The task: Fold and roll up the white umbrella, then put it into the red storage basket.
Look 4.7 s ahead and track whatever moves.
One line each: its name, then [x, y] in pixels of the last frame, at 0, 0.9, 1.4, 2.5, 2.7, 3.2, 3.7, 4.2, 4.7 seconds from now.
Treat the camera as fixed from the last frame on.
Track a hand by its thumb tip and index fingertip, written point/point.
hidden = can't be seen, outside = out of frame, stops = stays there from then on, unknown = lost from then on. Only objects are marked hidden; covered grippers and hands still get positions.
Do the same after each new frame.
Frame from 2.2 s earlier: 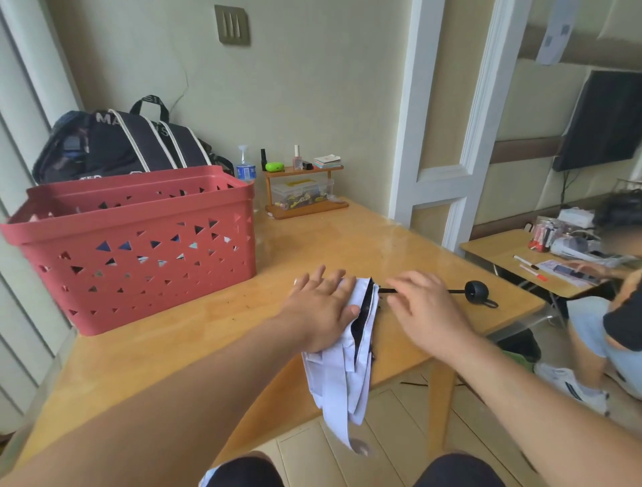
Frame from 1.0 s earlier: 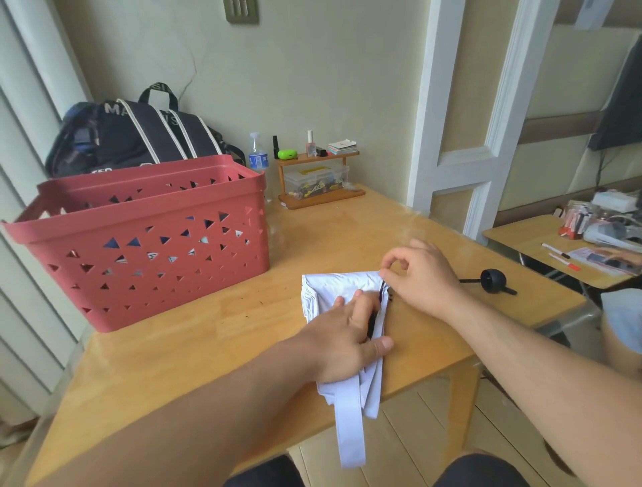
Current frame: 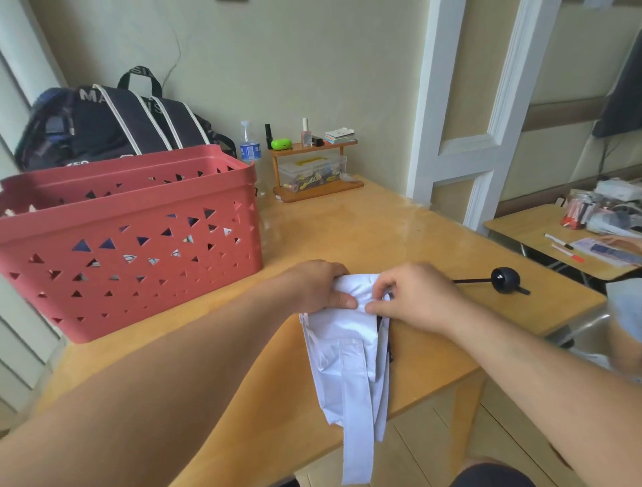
white folding umbrella: [348, 319] [349, 318] [352, 319] [342, 290] [345, 283] [376, 250] [373, 258] [366, 256] [370, 273]
left hand: [357, 303]/[345, 281] [351, 319]/[316, 289] [343, 330]/[313, 290] [312, 288]/[292, 275] [333, 289]/[307, 277] [334, 284]/[313, 259] [332, 304]/[310, 260] [344, 276]/[330, 232] [311, 270]/[310, 246]
right hand: [364, 301]/[379, 298] [361, 295]/[383, 284] [368, 328]/[371, 280] [360, 324]/[354, 279] [327, 318]/[359, 263] [368, 280]/[428, 242] [374, 276]/[441, 249] [382, 277]/[417, 268] [400, 309]/[442, 290]

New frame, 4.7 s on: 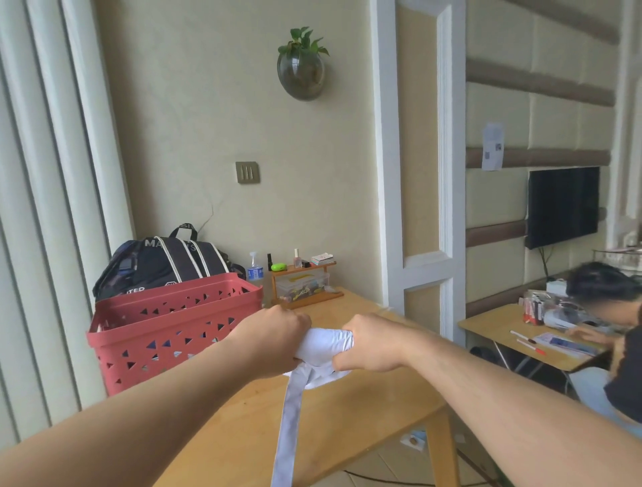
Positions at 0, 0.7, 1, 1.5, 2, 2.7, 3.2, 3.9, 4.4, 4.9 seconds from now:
white folding umbrella: [326, 346] [324, 335] [318, 340] [314, 344] [317, 357] [313, 348] [308, 350] [315, 364] [308, 355] [312, 354]
left hand: [296, 348]/[296, 334] [297, 344]/[289, 340] [293, 364]/[285, 352] [306, 361]/[307, 333] [299, 372]/[285, 349] [297, 369]/[280, 355] [297, 385]/[277, 366] [300, 390]/[293, 356] [299, 380]/[274, 362] [304, 387]/[282, 366]
right hand: [340, 363]/[358, 351] [318, 352]/[347, 326] [331, 348]/[339, 329] [324, 360]/[336, 347] [339, 378]/[351, 361] [309, 369]/[323, 334] [322, 357]/[335, 338] [319, 376]/[332, 366] [308, 369]/[300, 325] [308, 371]/[328, 341]

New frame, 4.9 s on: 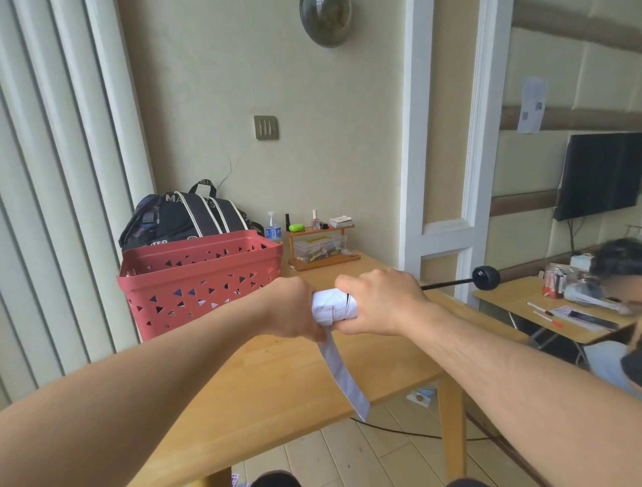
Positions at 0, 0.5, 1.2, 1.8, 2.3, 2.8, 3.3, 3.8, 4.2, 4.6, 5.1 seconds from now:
left hand: [326, 337]/[304, 316] [326, 324]/[328, 269] [307, 309]/[303, 304] [318, 321]/[305, 308] [317, 299]/[321, 277] [311, 315]/[317, 296] [312, 320]/[304, 309] [324, 326]/[326, 284] [313, 317]/[314, 294] [309, 320]/[300, 305] [318, 332]/[306, 317]
right hand: [331, 322]/[351, 295] [330, 321]/[356, 308] [345, 330]/[345, 320] [340, 310]/[342, 286] [337, 309]/[352, 293] [342, 324]/[356, 313] [334, 314]/[330, 284] [335, 317]/[336, 302] [333, 321]/[346, 313] [336, 310]/[317, 278] [334, 314]/[331, 295]

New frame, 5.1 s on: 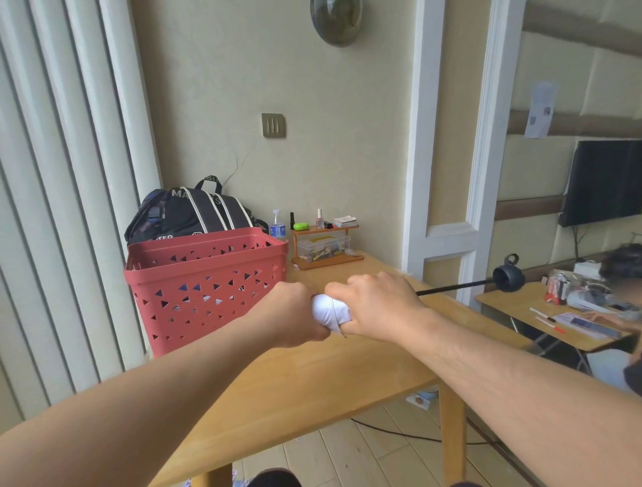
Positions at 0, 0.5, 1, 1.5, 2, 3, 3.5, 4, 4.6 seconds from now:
white folding umbrella: [332, 311] [343, 300] [343, 313] [347, 315] [343, 316] [323, 356] [325, 364] [325, 364] [327, 307]
left hand: [323, 331]/[312, 316] [307, 301]/[336, 288] [324, 319]/[325, 305] [336, 324]/[337, 306] [332, 290]/[341, 294] [307, 313]/[307, 318] [310, 330]/[312, 332] [308, 338]/[320, 339] [285, 273]/[295, 270]
right hand: [340, 313]/[338, 294] [346, 317]/[350, 310] [346, 323]/[339, 300] [347, 336]/[352, 314] [347, 335]/[369, 320] [327, 372]/[346, 362] [327, 369]/[340, 370] [328, 370]/[341, 371] [325, 318]/[337, 327]

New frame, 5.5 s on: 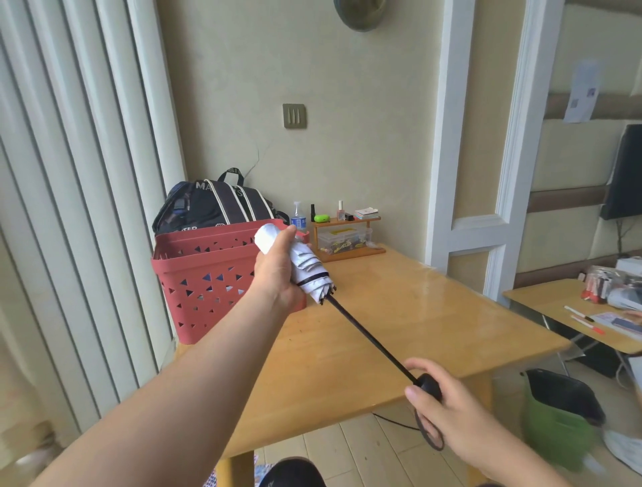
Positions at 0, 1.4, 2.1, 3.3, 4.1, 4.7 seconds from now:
white folding umbrella: [303, 268] [368, 272] [374, 272] [379, 275] [378, 267] [373, 268]
left hand: [302, 226]/[300, 244] [365, 252]/[371, 261] [370, 249]/[377, 261] [381, 258]/[371, 262] [380, 249]/[372, 250] [373, 250]/[365, 254]
right hand: [404, 387]/[400, 363] [404, 295]/[404, 295] [386, 299]/[398, 284] [388, 290]/[401, 294] [409, 277]/[409, 278] [405, 277]/[404, 281]

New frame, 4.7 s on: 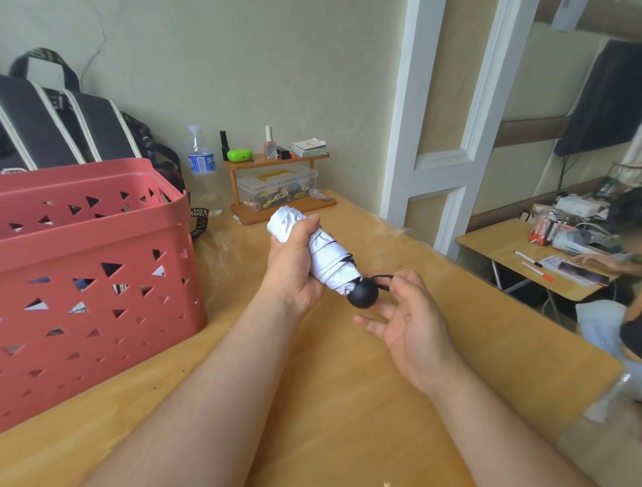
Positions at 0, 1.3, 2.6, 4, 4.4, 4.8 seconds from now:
white folding umbrella: [323, 255] [363, 266] [374, 265] [371, 269] [368, 272] [370, 267]
left hand: [322, 220]/[309, 224] [363, 228]/[358, 227] [360, 229]/[368, 213] [367, 246]/[364, 203] [354, 243]/[354, 207] [382, 247]/[360, 216]
right hand: [384, 279]/[382, 285] [351, 293]/[375, 260] [357, 297]/[372, 281] [371, 293]/[375, 288] [355, 288]/[371, 274] [358, 294]/[368, 287]

